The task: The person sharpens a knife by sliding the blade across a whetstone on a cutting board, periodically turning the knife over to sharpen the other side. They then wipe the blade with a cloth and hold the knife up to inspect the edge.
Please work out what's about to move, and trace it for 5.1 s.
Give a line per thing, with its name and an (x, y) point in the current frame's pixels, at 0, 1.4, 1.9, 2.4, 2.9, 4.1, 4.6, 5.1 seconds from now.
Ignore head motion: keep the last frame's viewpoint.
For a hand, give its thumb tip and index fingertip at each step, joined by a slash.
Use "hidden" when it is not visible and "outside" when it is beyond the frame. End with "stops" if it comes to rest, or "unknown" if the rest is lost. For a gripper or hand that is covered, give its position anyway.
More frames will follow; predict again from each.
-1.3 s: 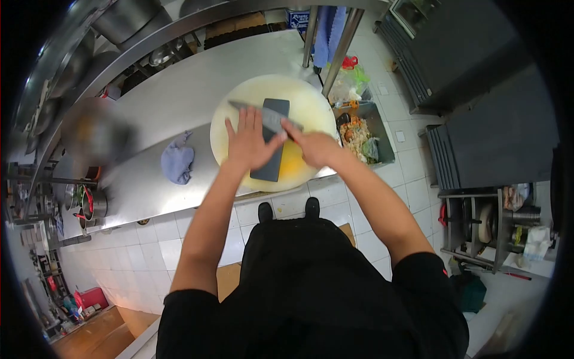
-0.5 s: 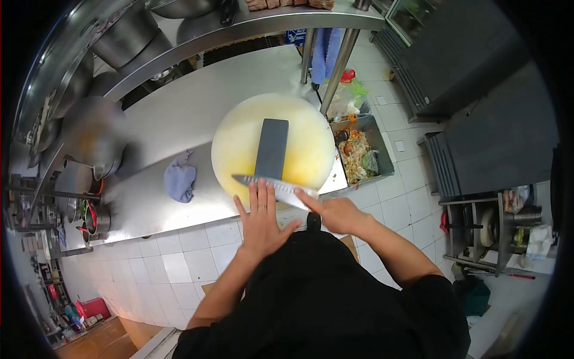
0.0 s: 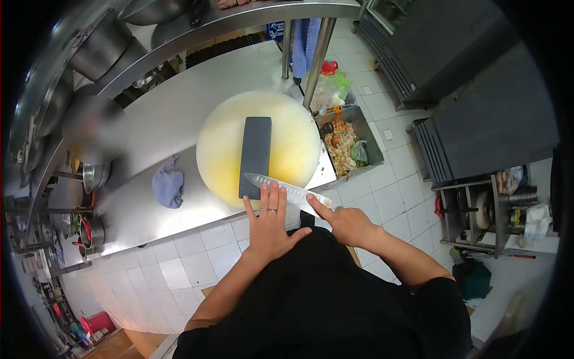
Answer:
red-handled chef's knife: (298, 196) (252, 138) (293, 145) (290, 152) (255, 134) (289, 165) (253, 132) (247, 126)
left hand: (306, 217)/(278, 178) (264, 157)/(233, 133) (306, 174)/(278, 137) (304, 179)/(277, 141) (268, 154)/(238, 126) (300, 187)/(273, 148) (263, 149)/(234, 123) (259, 141)/(229, 120)
right hand: (334, 212)/(310, 184) (292, 160)/(262, 136) (331, 180)/(307, 148) (329, 187)/(308, 152) (290, 167)/(268, 137) (327, 197)/(304, 163) (286, 159)/(262, 130) (282, 149)/(254, 124)

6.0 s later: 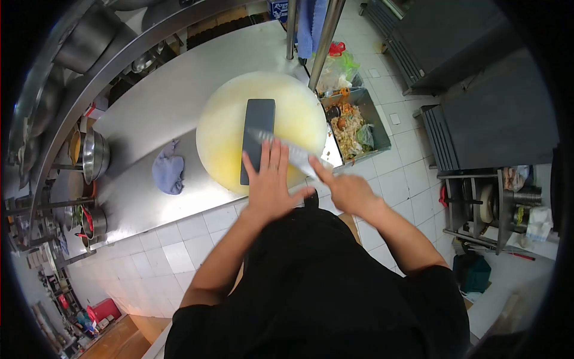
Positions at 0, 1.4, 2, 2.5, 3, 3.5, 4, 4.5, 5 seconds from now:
red-handled chef's knife: (297, 157) (260, 104) (258, 103) (298, 196) (288, 125) (298, 128) (298, 100) (247, 159) (256, 169)
left hand: (312, 198)/(282, 154) (275, 121)/(244, 93) (276, 122)/(241, 96) (311, 216)/(279, 173) (303, 128)/(275, 99) (313, 139)/(285, 104) (296, 102)/(265, 74) (176, 124)/(211, 113) (197, 120)/(219, 116)
right hand: (337, 187)/(314, 152) (296, 137)/(275, 105) (294, 135)/(272, 103) (335, 226)/(310, 201) (294, 138)/(299, 151) (306, 141)/(310, 155) (293, 105)/(296, 117) (265, 164)/(270, 184) (272, 174)/(279, 193)

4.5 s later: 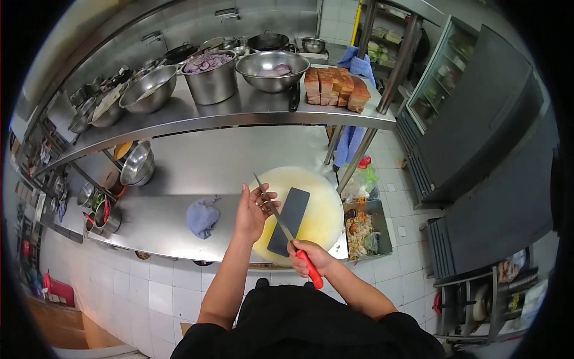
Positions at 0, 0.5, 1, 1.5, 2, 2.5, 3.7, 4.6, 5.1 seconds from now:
red-handled chef's knife: (284, 228) (288, 237) (284, 240) (276, 244) (278, 245) (296, 241) (316, 221) (315, 216) (316, 227)
left hand: (243, 182)/(268, 186) (259, 187)/(273, 190) (246, 183)/(276, 188) (235, 191)/(267, 191) (245, 196)/(269, 194) (262, 203)/(267, 188) (327, 238)/(315, 209) (329, 230)/(315, 204) (328, 236)/(317, 210)
right hand: (295, 236)/(295, 251) (299, 244)/(300, 259) (292, 252)/(294, 264) (286, 258)/(286, 268) (286, 260)/(288, 269) (301, 256)/(299, 254) (321, 239)/(319, 217) (321, 234)/(319, 213) (322, 239)/(322, 222)

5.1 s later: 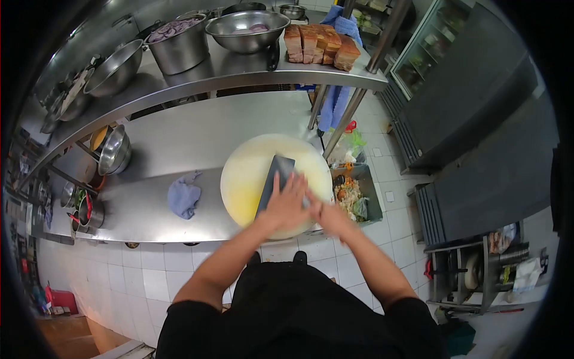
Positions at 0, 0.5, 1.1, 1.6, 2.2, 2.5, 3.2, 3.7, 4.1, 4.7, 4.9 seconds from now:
red-handled chef's knife: (304, 197) (305, 206) (305, 235) (307, 237) (308, 201) (301, 228) (289, 166) (300, 184) (286, 196) (313, 252) (373, 224)
left hand: (317, 205)/(303, 178) (302, 219)/(291, 190) (307, 252)/(293, 214) (312, 251)/(295, 214) (315, 215)/(298, 187) (306, 235)/(287, 207) (293, 170)/(274, 152) (305, 199)/(289, 170) (289, 208)/(274, 178) (304, 272)/(296, 231) (297, 234)/(283, 193)
right hand: (311, 209)/(310, 191) (325, 229)/(315, 208) (326, 261)/(317, 234) (326, 267)/(319, 236) (322, 237)/(317, 209) (318, 260)/(312, 230) (302, 197)/(295, 169) (317, 220)/(312, 191) (308, 223)/(297, 193) (343, 279)/(326, 250) (372, 253)/(370, 235)

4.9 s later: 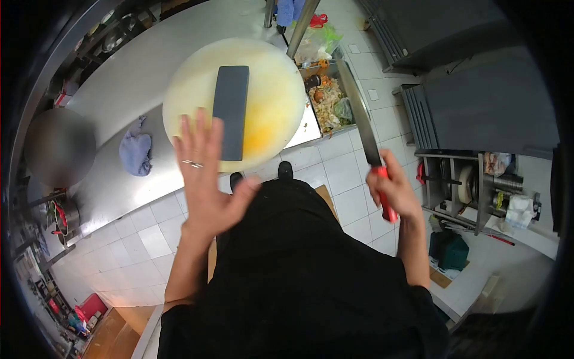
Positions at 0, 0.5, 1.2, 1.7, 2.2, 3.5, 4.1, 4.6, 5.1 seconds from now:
red-handled chef's knife: (367, 139) (329, 81) (314, 51) hidden hidden hidden hidden (290, 35) (290, 35)
wide curved knife with brown handle: hidden hidden hidden hidden hidden hidden outside (372, 100) (282, 123)
left hand: (261, 175)/(227, 121) (205, 199)/(181, 194) (261, 245)/(255, 246) (278, 255)/(271, 256) (296, 270)/(298, 271) (271, 231)/(267, 237) (237, 132)/(206, 121) (255, 142)/(227, 119) (257, 161)/(229, 124)
right hand: (369, 178)/(364, 153) (331, 81)/(328, 83) (313, 39)/(308, 46) (306, 69)/(305, 61) (308, 65)/(306, 62) (275, 1)/outside (370, 0)/(372, 3) (367, 144)/(368, 134) (314, 162)/(325, 155)

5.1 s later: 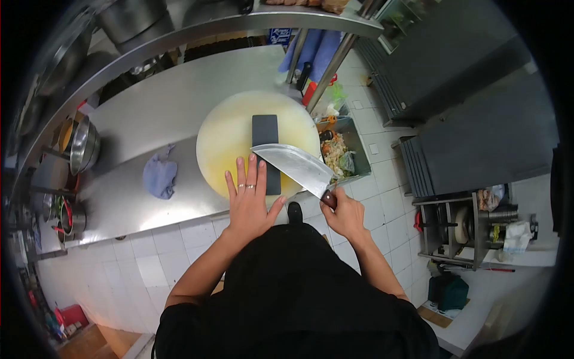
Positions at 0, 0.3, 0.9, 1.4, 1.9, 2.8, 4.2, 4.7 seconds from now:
wide curved knife with brown handle: (300, 168) (293, 173) (288, 144) (271, 132) (254, 153) (257, 138) stops
left hand: (281, 196)/(262, 162) (283, 195)/(261, 167) (287, 162)/(263, 132) (269, 153)/(241, 129) (256, 179)/(223, 158) (261, 167)/(227, 147) (261, 159)/(226, 139) (262, 169)/(224, 148)
right hand: (325, 202)/(334, 196) (321, 203)/(316, 172) (319, 183)/(316, 153) (301, 162)/(291, 134) (298, 166)/(274, 145) (301, 159)/(278, 136) (299, 158)/(279, 131) (298, 155)/(274, 133)

